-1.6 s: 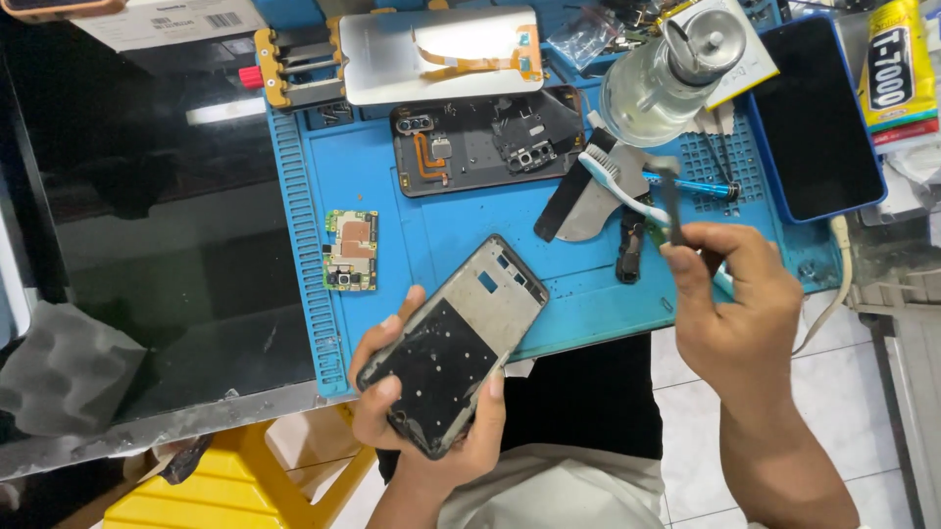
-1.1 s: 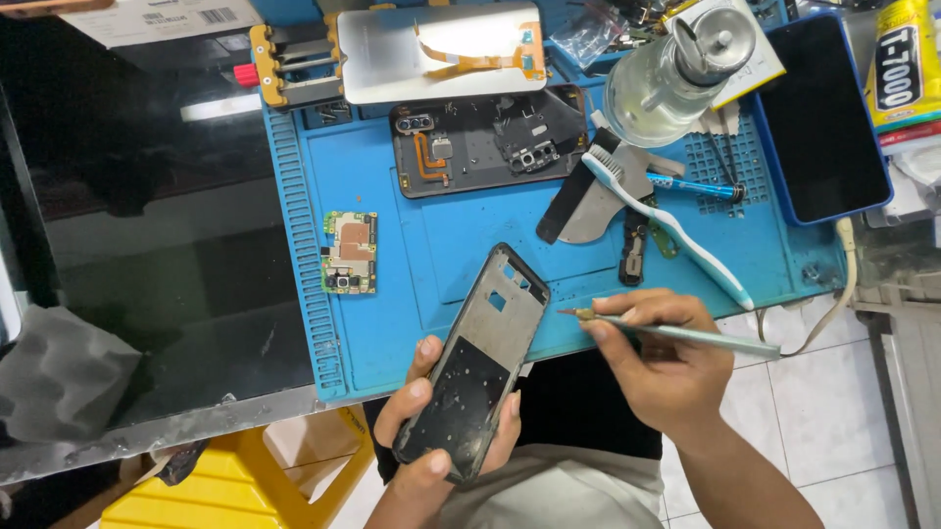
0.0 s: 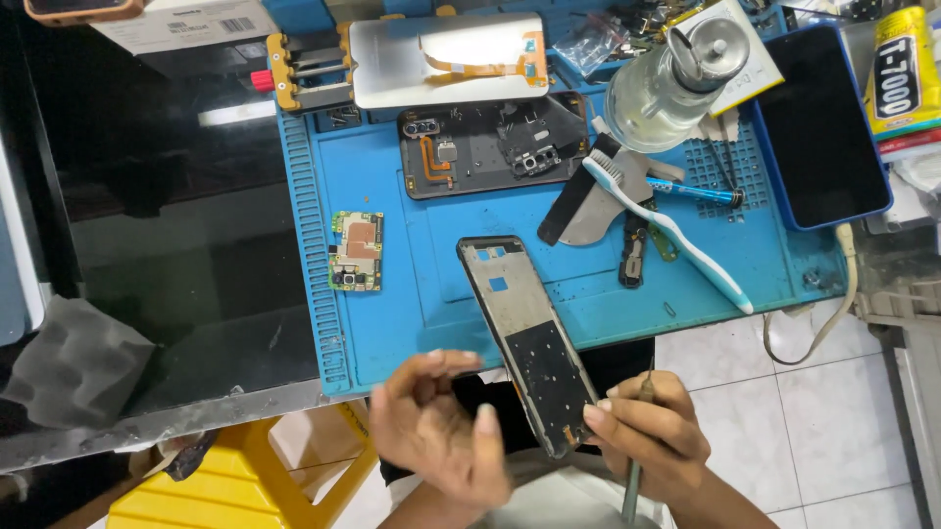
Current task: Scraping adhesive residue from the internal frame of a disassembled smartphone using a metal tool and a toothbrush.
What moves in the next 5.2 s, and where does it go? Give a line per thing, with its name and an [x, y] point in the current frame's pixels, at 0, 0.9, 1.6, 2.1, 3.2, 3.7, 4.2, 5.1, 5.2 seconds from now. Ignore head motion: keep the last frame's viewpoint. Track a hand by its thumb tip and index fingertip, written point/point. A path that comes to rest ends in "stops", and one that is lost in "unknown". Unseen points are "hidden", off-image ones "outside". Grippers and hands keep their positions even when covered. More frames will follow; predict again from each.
grey and black smartphone internal frame: [526, 342] [512, 329] [510, 329] [508, 328] [509, 330] [508, 330] [509, 329] stops
metal precision knife with brass collet: [637, 453] [635, 343] [587, 320] [583, 348] [571, 311] [576, 330] [579, 325] [575, 332] [583, 339]
left hand: [484, 404]/[378, 389] [489, 293]/[446, 228] [488, 306]/[455, 243] [485, 297]/[463, 240] stops
right hand: [589, 421]/[591, 410] [572, 311]/[584, 311] [536, 287]/[543, 294] [541, 321]/[552, 324] [532, 288]/[540, 292] [536, 304]/[548, 311] [535, 303]/[550, 304] [539, 305]/[549, 308] [536, 302]/[542, 315]

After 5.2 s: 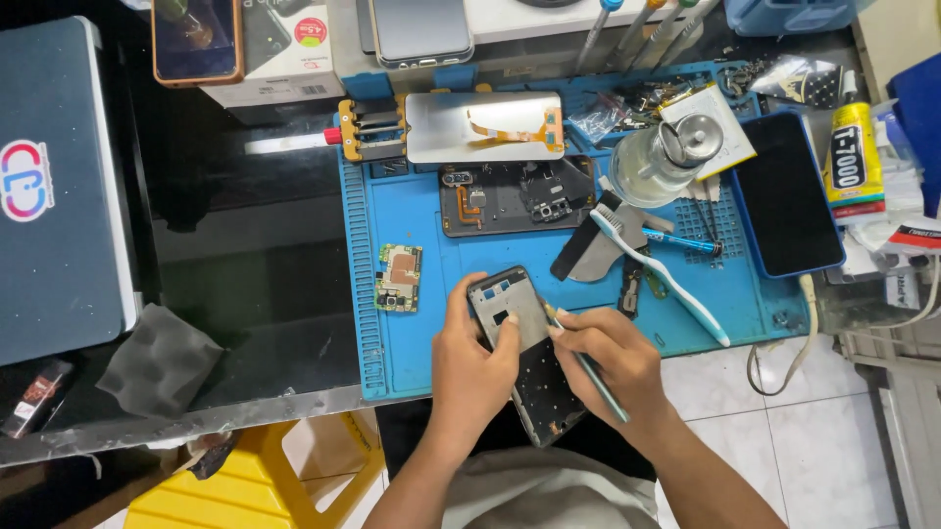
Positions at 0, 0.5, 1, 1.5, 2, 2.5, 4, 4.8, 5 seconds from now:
grey and black smartphone internal frame: [529, 354] [527, 356] [524, 342] [519, 321] [519, 315] stops
metal precision knife with brass collet: [585, 361] [573, 347] [573, 322] [568, 304] [571, 299] [573, 315] [588, 353] [580, 346] [591, 365]
left hand: [508, 323]/[486, 277] [507, 325]/[485, 277] [504, 304]/[486, 261] [493, 283]/[473, 242] [502, 276]/[470, 234] stops
right hand: [547, 329]/[552, 340] [546, 313]/[550, 332] [545, 294]/[547, 307] [540, 277]/[539, 285] [543, 275]/[542, 280] [554, 296]/[550, 300] [571, 324]/[565, 336] [566, 318]/[562, 329] [575, 340]/[568, 348]

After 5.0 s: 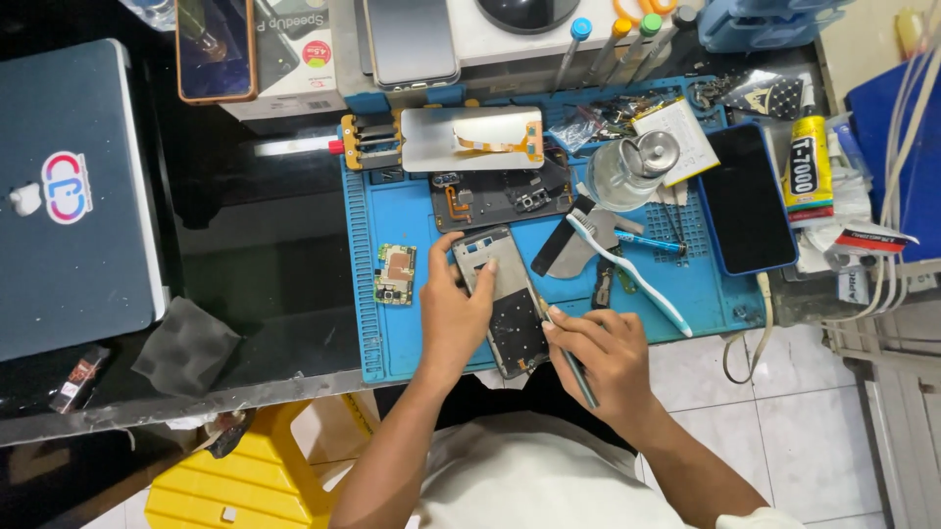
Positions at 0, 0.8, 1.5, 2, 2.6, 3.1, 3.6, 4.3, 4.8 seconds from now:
metal precision knife with brass collet: [566, 350] [553, 322] [564, 342] [561, 334] [568, 338] [569, 325] stops
right hand: [553, 328]/[546, 335] [541, 302]/[537, 308] [551, 322]/[545, 328] [550, 317]/[542, 318] [554, 317]/[546, 320] [545, 307]/[547, 301] stops

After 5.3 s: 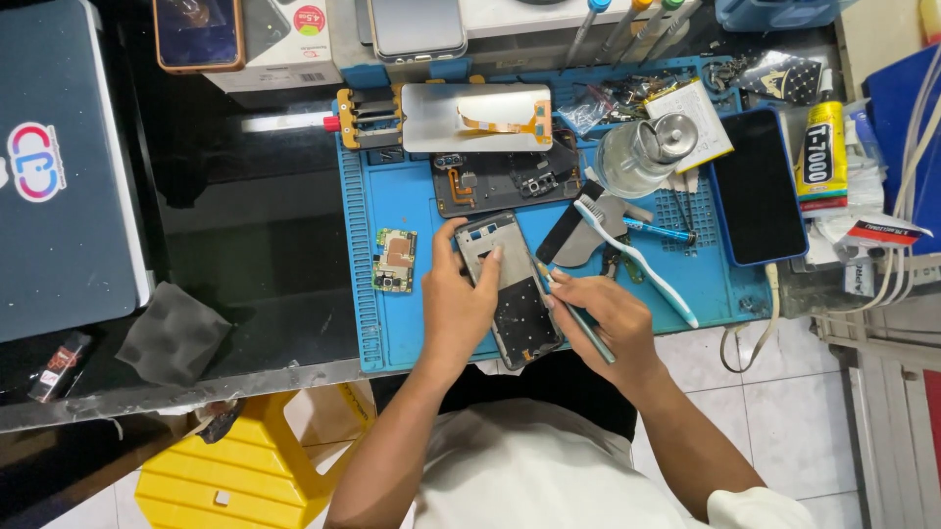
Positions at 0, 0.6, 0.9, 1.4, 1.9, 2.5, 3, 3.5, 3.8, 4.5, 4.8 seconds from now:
metal precision knife with brass collet: [575, 313] [557, 276] [581, 329] [570, 304] [558, 283] [558, 296] [621, 318] [636, 342] [632, 373] [624, 389] [621, 390]
right hand: [546, 294]/[548, 289] [559, 262]/[521, 242] [585, 307]/[543, 292] [574, 293]/[529, 267] [562, 275]/[525, 246] [562, 282]/[528, 254] [591, 304]/[588, 262] [585, 321]/[598, 323] [585, 344]/[602, 360] [582, 354]/[599, 377] [580, 356]/[597, 379]

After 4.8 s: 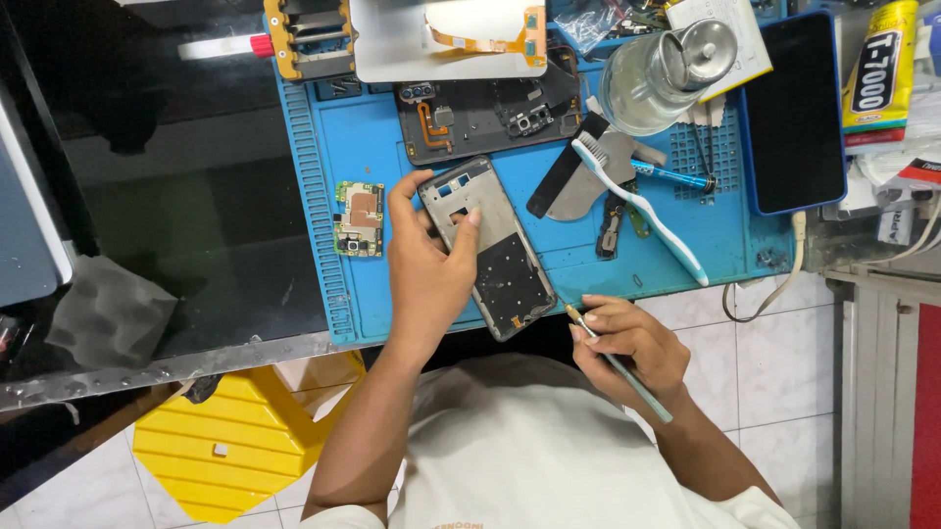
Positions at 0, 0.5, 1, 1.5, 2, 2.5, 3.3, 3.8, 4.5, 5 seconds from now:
metal precision knife with brass collet: [616, 361] [601, 357] [592, 344] [580, 323] [577, 314] [584, 329] [586, 321] [584, 329] [580, 322] [589, 327]
right hand: [572, 323]/[590, 350] [564, 316]/[579, 343] [555, 302]/[570, 329] [543, 285]/[558, 310] [535, 272]/[552, 297] [546, 294]/[562, 318] [548, 290]/[557, 305] [551, 299]/[558, 317] [543, 288]/[558, 307] [552, 290]/[566, 310]

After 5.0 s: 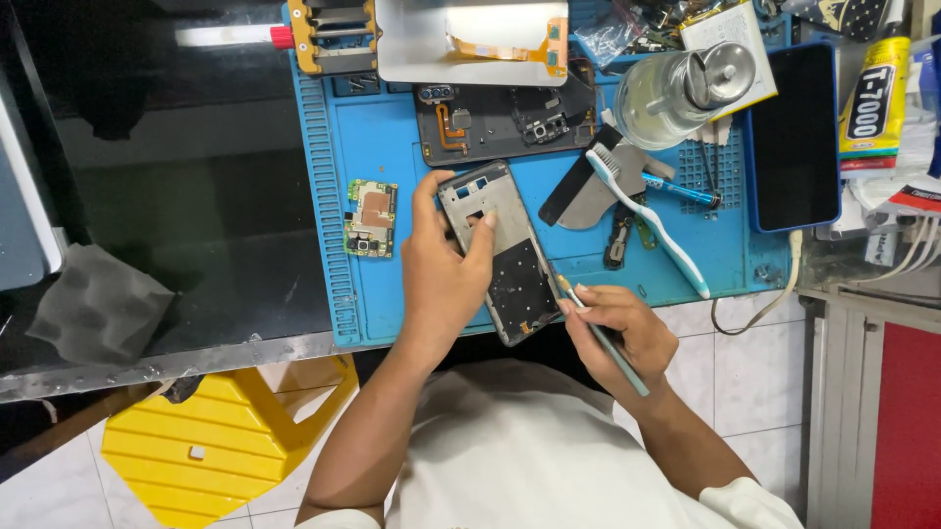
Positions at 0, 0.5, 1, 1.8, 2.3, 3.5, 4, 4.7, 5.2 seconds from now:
metal precision knife with brass collet: [600, 335] [592, 331] [589, 330] [588, 319] [586, 311] [577, 293] [581, 302] [584, 252] [572, 257]
right hand: [563, 298]/[577, 318] [556, 293]/[571, 315] [551, 288]/[573, 319] [550, 278]/[565, 302] [547, 276]/[563, 293] [537, 254]/[554, 274] [543, 266]/[557, 283] [540, 224]/[558, 231] [535, 228]/[542, 242]

